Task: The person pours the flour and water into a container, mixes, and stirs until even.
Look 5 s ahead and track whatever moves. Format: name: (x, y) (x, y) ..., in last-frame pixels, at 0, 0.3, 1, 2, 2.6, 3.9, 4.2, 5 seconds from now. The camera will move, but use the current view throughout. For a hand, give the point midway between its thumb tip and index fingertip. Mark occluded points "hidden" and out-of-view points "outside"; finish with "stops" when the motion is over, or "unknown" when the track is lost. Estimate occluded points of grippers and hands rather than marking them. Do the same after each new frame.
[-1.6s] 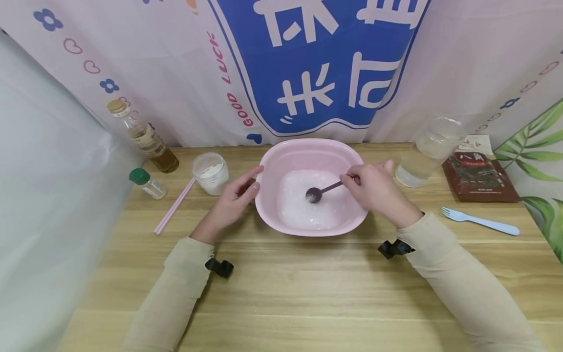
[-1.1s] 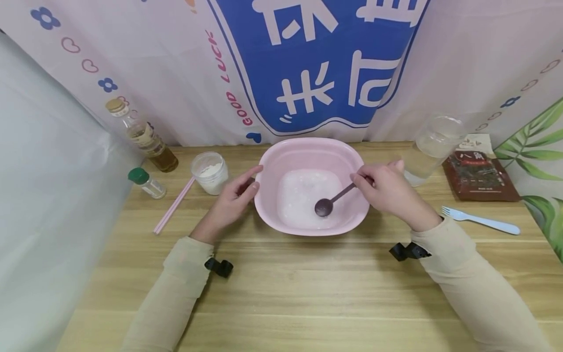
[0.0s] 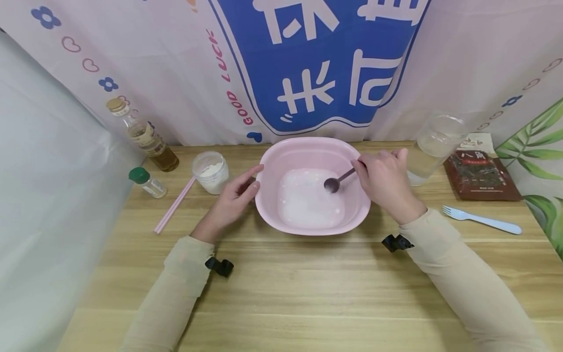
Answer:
dark brown spoon: (343, 177) (343, 173) (327, 179) (342, 170) (321, 171) (344, 179) (341, 175) (328, 183)
right hand: (350, 165) (349, 163) (334, 169) (349, 164) (327, 164) (352, 175) (349, 174) (339, 178)

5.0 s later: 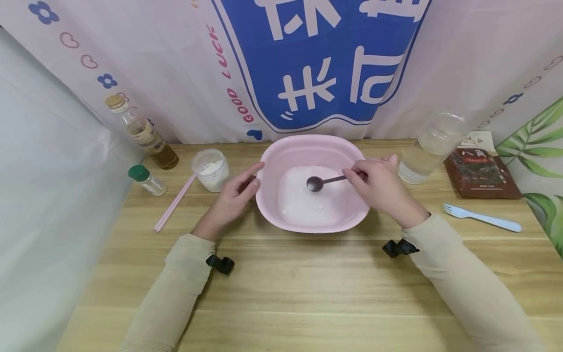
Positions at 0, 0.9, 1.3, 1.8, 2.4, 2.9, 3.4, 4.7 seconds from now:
dark brown spoon: (329, 181) (347, 184) (349, 178) (342, 173) (350, 183) (340, 172) (333, 169) (334, 172)
right hand: (340, 176) (356, 176) (358, 171) (347, 173) (355, 177) (343, 174) (337, 170) (343, 174)

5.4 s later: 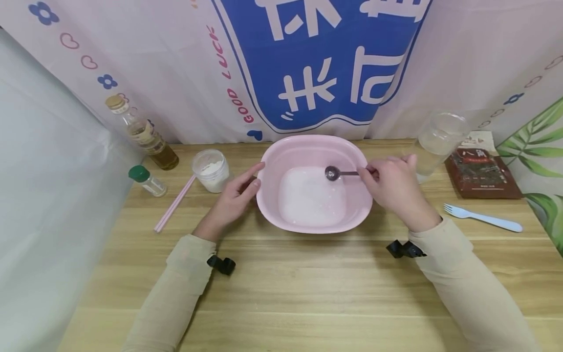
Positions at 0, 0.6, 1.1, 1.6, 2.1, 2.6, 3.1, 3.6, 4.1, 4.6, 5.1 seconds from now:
dark brown spoon: (347, 173) (338, 195) (348, 179) (334, 174) (334, 187) (334, 178) (333, 202) (337, 178) (321, 200) (330, 177) (305, 199)
right hand: (354, 176) (348, 191) (355, 177) (339, 178) (343, 185) (336, 183) (341, 200) (337, 183) (331, 198) (334, 179) (315, 200)

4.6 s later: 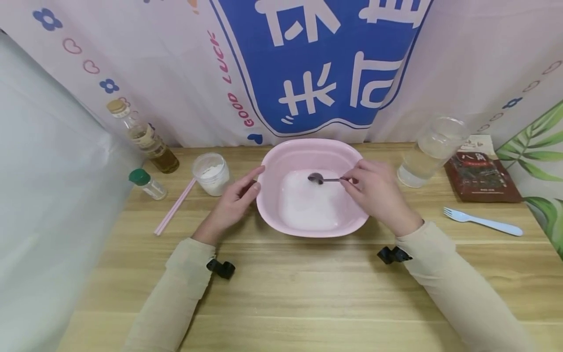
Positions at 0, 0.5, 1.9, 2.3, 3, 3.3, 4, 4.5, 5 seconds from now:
dark brown spoon: (330, 180) (305, 202) (346, 195) (327, 180) (346, 192) (320, 189) (345, 182) (321, 207) (332, 190)
right hand: (334, 182) (315, 203) (351, 195) (328, 185) (352, 193) (325, 193) (348, 185) (331, 205) (335, 195)

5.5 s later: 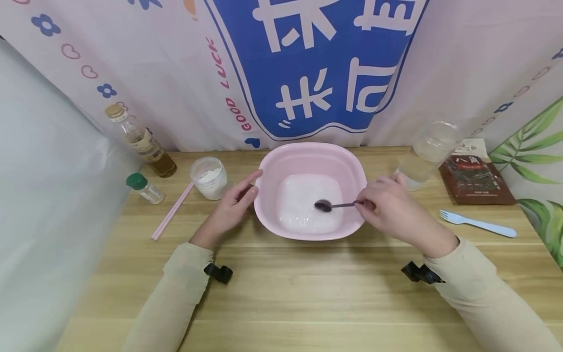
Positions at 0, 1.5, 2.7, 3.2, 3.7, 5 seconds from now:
dark brown spoon: (340, 205) (308, 202) (342, 206) (313, 191) (351, 193) (309, 196)
right hand: (347, 208) (318, 204) (351, 204) (318, 194) (356, 193) (318, 197)

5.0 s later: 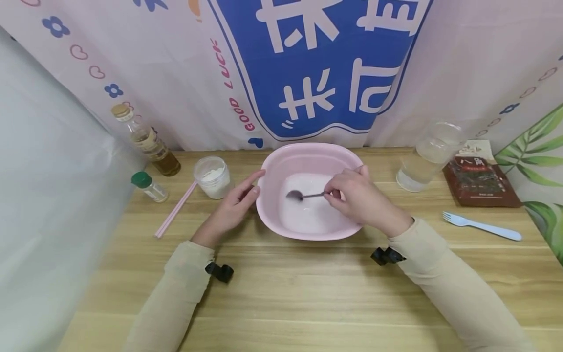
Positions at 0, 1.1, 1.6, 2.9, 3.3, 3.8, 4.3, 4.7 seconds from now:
dark brown spoon: (311, 196) (332, 210) (337, 207) (317, 188) (346, 201) (321, 188) (343, 199) (320, 194)
right hand: (320, 197) (343, 205) (345, 204) (326, 188) (354, 200) (330, 188) (350, 195) (328, 192)

